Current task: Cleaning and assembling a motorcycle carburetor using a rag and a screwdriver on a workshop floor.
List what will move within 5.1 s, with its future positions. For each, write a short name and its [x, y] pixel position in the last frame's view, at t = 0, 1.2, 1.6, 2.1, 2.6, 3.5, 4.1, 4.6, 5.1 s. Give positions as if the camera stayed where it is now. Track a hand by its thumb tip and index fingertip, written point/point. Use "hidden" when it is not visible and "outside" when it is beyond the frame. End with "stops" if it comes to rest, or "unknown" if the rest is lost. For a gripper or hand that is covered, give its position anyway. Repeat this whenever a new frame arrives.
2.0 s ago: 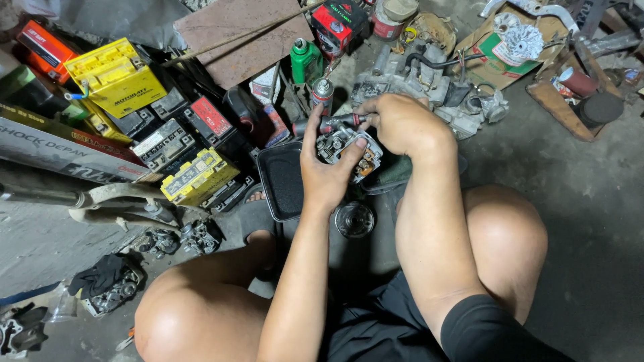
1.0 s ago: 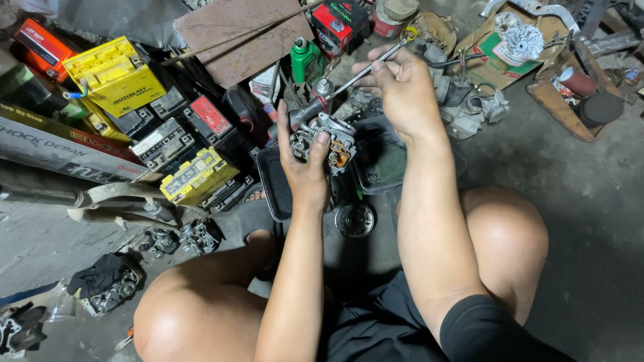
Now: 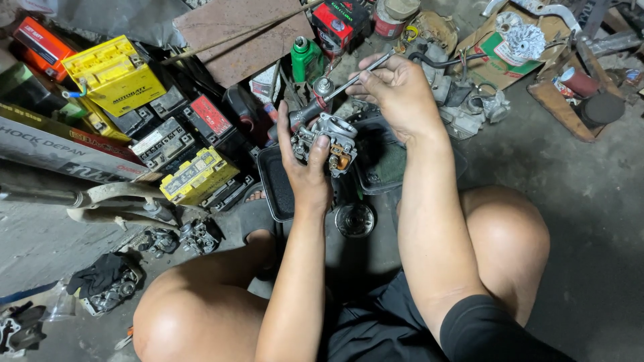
silver metal carburetor body: [325, 144] [332, 145] [333, 144] [295, 140] [285, 139] [288, 140] stops
black and red screwdriver: [327, 98] [335, 97] [355, 68] [351, 113] [338, 149] [364, 111] [359, 99] [349, 97] [348, 97]
left hand: [326, 139]/[285, 105] [331, 139]/[288, 102] [333, 140]/[291, 103] [286, 130]/[275, 129] [273, 133]/[265, 133] [278, 123]/[264, 135] [288, 124]/[267, 136] [299, 125]/[268, 131] [296, 134]/[277, 139]
right hand: [364, 79]/[362, 66] [339, 96]/[332, 88] [361, 63]/[356, 55] [348, 94]/[336, 98] [348, 147]/[310, 120] [321, 122]/[323, 138] [313, 115]/[319, 137] [309, 117]/[314, 120] [310, 121]/[319, 94]

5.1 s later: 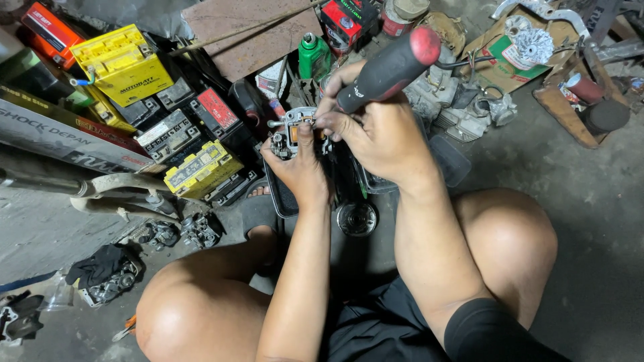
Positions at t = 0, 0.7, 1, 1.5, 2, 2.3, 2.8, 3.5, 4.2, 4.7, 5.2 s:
black and red screwdriver: [360, 93] [361, 91] [357, 91] [353, 93] [345, 95] [347, 100] [352, 94] [346, 103] stops
right hand: [321, 115]/[332, 88] [341, 105]/[343, 84] [333, 104]/[337, 86] [332, 112]/[329, 81] [325, 114]/[326, 101] [320, 123]/[333, 109] [332, 111]/[335, 108] [316, 132]/[330, 114] [329, 123]/[329, 102] [332, 121]/[330, 100] [335, 119]/[329, 102]

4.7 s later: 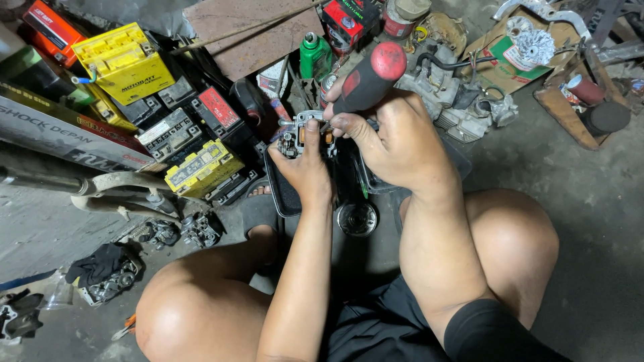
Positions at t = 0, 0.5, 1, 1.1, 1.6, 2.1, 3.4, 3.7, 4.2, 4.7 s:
right hand: [334, 119]/[333, 98] [337, 117]/[332, 100] [339, 113]/[335, 97] [339, 113]/[335, 99] [325, 132]/[335, 112] [337, 116]/[331, 75] [320, 128]/[335, 111] [352, 113]/[346, 77] [318, 132]/[348, 92] [328, 124]/[350, 105]

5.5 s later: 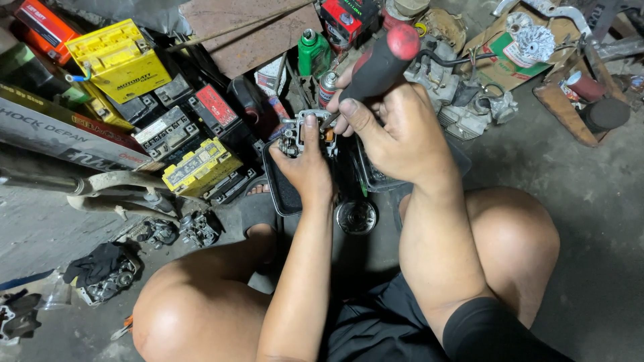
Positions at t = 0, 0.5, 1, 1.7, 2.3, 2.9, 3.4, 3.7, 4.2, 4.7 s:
black and red screwdriver: [361, 87] [361, 88] [361, 88] [354, 92] [348, 97] [352, 95] [356, 86] [350, 91] [353, 88] [347, 93]
right hand: [344, 104]/[342, 84] [343, 106]/[341, 86] [343, 107]/[339, 89] [335, 118]/[339, 96] [324, 124]/[336, 95] [326, 119]/[338, 86] [345, 103]/[341, 73] [337, 111]/[338, 92] [339, 109]/[339, 96] [336, 116]/[340, 108]

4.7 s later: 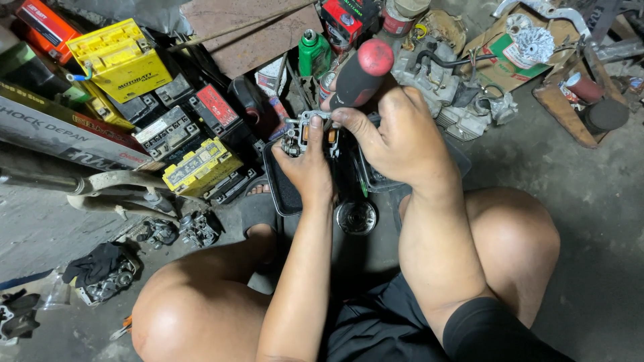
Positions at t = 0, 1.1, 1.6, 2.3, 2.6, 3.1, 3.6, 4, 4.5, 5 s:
black and red screwdriver: [348, 94] [347, 98] [352, 91] [349, 94] [343, 108] [346, 101] [348, 94] [350, 88] [352, 99] [367, 98]
right hand: [337, 116]/[342, 108] [333, 124]/[333, 105] [330, 123]/[338, 84] [340, 114]/[336, 92] [313, 137]/[345, 93] [322, 125]/[335, 91] [337, 119]/[336, 99] [338, 122]/[337, 83] [323, 129]/[333, 98] [325, 120]/[372, 56]

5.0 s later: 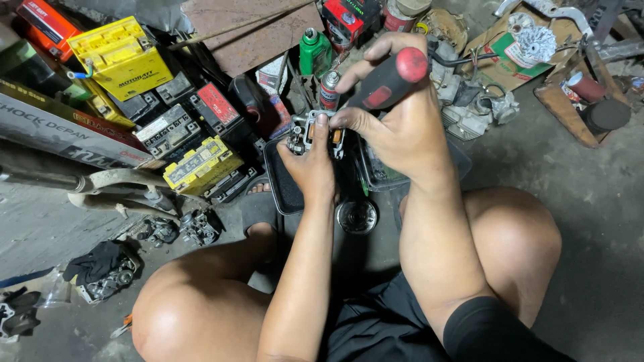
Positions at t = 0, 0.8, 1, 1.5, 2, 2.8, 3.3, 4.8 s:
black and red screwdriver: [368, 97] [361, 93] [367, 94] [363, 99] [358, 87] [367, 88] [360, 87] [369, 92]
right hand: [326, 118]/[374, 54] [323, 124]/[345, 77] [323, 121]/[357, 41] [345, 115]/[369, 31] [329, 118]/[347, 56] [329, 108]/[366, 33] [330, 108]/[361, 37] [345, 105]/[363, 47]

